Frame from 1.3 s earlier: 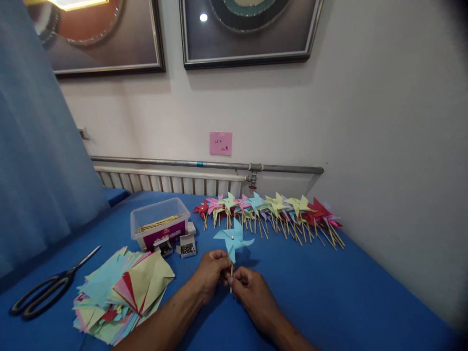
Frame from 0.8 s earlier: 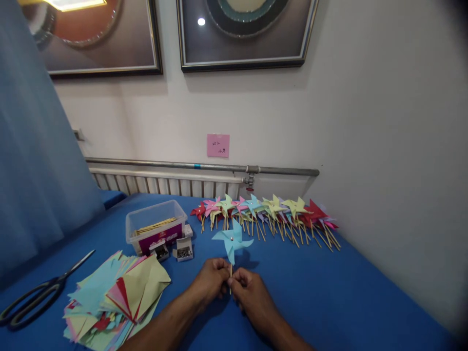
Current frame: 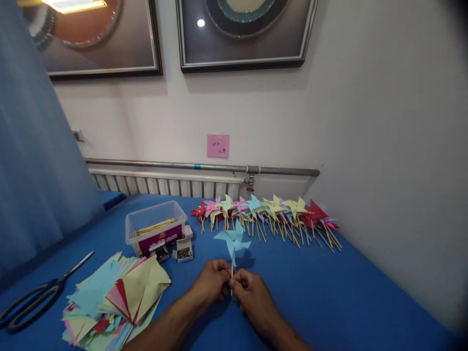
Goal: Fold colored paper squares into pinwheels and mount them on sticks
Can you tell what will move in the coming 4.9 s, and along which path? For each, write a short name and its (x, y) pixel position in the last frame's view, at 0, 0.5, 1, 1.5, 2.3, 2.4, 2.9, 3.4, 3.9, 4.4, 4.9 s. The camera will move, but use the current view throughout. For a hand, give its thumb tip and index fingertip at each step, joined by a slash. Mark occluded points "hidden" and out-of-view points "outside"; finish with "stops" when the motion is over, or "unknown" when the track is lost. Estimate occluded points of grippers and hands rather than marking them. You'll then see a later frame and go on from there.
light blue paper pinwheel on a stick: (233, 244) (237, 243) (237, 241) (245, 239) (242, 236) (242, 237) (245, 237) (241, 235) (240, 235) (243, 234) (305, 217)
left hand: (233, 274)/(232, 275) (233, 273)/(232, 274) (234, 270)/(232, 273) (236, 268)/(233, 274) (241, 281)/(234, 287) (240, 281)/(235, 286) (237, 278)/(232, 284) (236, 277)/(231, 284) (237, 277)/(231, 285) (236, 279)/(233, 285) (235, 281)/(233, 287)
right hand: (231, 280)/(233, 289) (232, 279)/(234, 289) (233, 279)/(235, 288) (236, 268)/(238, 278) (237, 265)/(239, 276) (237, 266)/(239, 277) (236, 269)/(238, 278) (236, 269)/(237, 278) (235, 269)/(237, 278) (240, 266)/(240, 274) (307, 243)/(304, 249)

